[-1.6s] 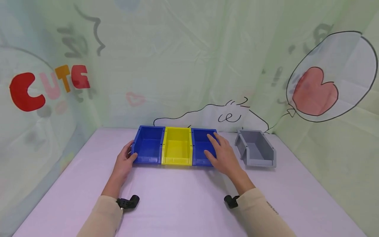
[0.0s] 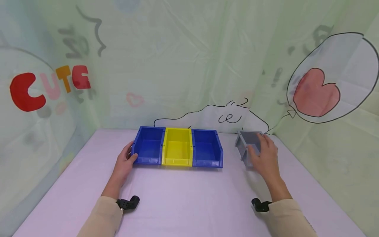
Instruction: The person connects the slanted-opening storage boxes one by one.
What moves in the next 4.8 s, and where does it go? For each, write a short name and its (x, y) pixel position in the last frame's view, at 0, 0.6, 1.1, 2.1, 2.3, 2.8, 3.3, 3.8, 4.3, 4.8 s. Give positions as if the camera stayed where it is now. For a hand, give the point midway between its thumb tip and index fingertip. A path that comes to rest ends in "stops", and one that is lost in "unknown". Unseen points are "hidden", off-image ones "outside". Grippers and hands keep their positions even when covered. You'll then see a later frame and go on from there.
gray storage box: (253, 147) (253, 147) (255, 148) (253, 151) (252, 152) (251, 152) (249, 148) (245, 142) (240, 141) (239, 141)
right hand: (262, 140) (280, 143) (279, 145) (278, 152) (277, 152) (276, 154) (272, 150) (268, 144) (264, 143) (263, 143)

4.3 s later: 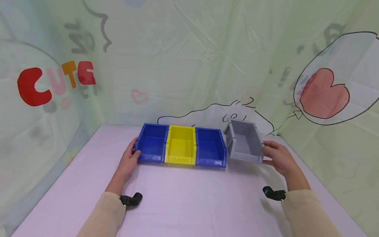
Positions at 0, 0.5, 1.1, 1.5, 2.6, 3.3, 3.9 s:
right hand: (268, 144) (268, 144) (267, 143) (267, 143) (266, 135) (243, 138) (239, 143)

